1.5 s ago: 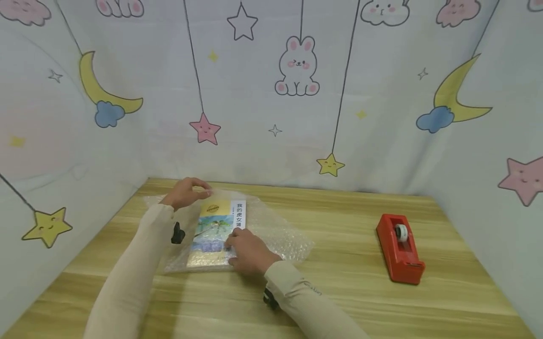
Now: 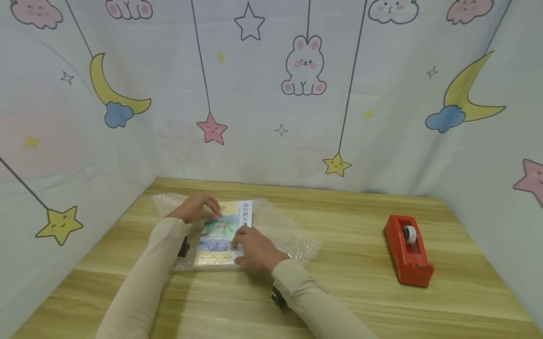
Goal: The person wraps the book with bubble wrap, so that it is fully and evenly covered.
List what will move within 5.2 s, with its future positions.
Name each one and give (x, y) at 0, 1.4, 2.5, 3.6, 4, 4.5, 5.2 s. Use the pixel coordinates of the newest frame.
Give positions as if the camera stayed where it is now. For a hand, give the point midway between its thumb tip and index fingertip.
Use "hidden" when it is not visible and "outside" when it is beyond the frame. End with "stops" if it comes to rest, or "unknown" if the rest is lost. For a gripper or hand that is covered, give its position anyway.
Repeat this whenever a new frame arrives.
left hand: (216, 217) (210, 209) (151, 198) (170, 203) (176, 195) (189, 193) (218, 202)

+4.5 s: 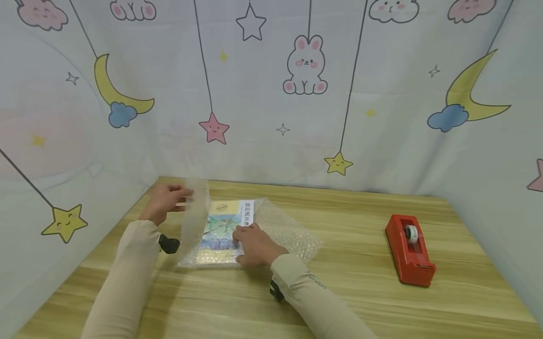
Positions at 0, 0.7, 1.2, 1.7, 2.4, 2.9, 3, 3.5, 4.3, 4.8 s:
left hand: (191, 192) (220, 201) (227, 206) (229, 211) (231, 208) (228, 213) (225, 216) (225, 223) stops
right hand: (233, 249) (233, 251) (232, 250) (232, 250) (232, 250) (233, 250) (233, 250) (233, 249) (244, 233) (294, 226)

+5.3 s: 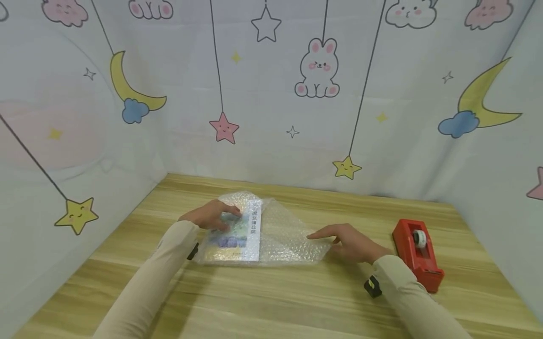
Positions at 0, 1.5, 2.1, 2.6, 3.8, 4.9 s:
clear bubble wrap sheet: (256, 232) (247, 230) (237, 230) stops
right hand: (313, 241) (293, 224) (263, 216) (232, 222) (214, 239) (210, 257)

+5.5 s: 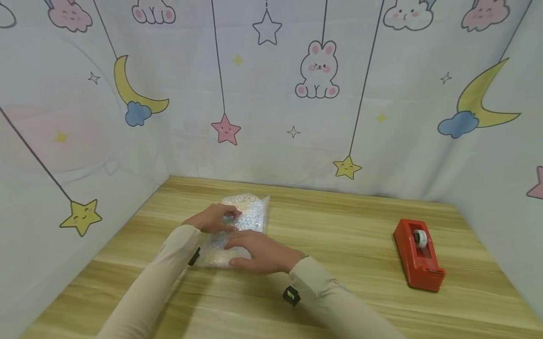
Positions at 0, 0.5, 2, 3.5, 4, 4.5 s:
strip of clear tape: hidden hidden hidden (434, 240) (437, 203) (452, 280)
right hand: (225, 253) (287, 239) (414, 247) (432, 235) (431, 195) (457, 297)

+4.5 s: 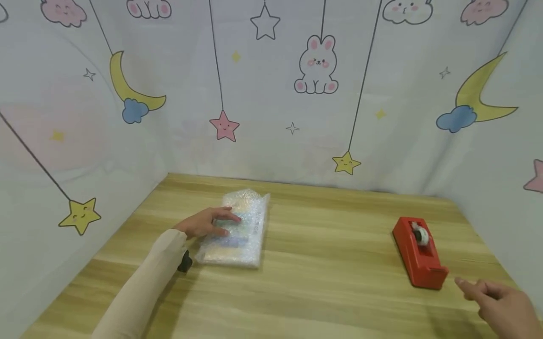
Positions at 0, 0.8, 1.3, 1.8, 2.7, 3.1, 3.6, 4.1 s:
strip of clear tape: (450, 271) (438, 278) (439, 280) (419, 263) (380, 228) (338, 214) (292, 207) (263, 203)
right hand: (455, 287) (444, 289) (445, 287) unknown

